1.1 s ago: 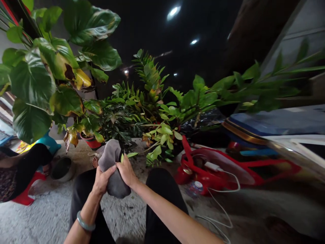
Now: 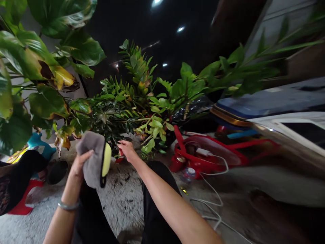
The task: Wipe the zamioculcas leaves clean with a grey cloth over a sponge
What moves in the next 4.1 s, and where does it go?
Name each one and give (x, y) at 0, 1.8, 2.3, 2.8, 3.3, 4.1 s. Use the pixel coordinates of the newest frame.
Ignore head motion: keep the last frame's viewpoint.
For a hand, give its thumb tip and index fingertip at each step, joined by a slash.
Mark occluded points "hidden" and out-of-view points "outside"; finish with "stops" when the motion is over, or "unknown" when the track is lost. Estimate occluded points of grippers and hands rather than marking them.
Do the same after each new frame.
grey cloth over yellow sponge: (94, 159) (95, 125) (99, 139) (92, 154) (93, 162) (103, 131)
left hand: (94, 151)/(93, 148) (97, 126)/(97, 123) (96, 137)/(96, 132) (89, 151)/(90, 146) (92, 155)/(92, 151) (102, 134)/(101, 131)
right hand: (114, 143)/(115, 144) (122, 146)/(122, 147) (124, 147)/(124, 148) (125, 146)/(124, 147) stops

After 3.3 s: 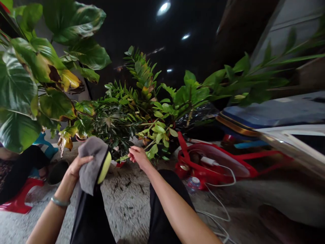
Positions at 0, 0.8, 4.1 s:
grey cloth over yellow sponge: (94, 163) (105, 133) (118, 143)
left hand: (94, 156)/(94, 152) (105, 136)/(104, 133) (118, 145)/(117, 140)
right hand: (128, 149)/(127, 150) (128, 149)/(127, 149) outside

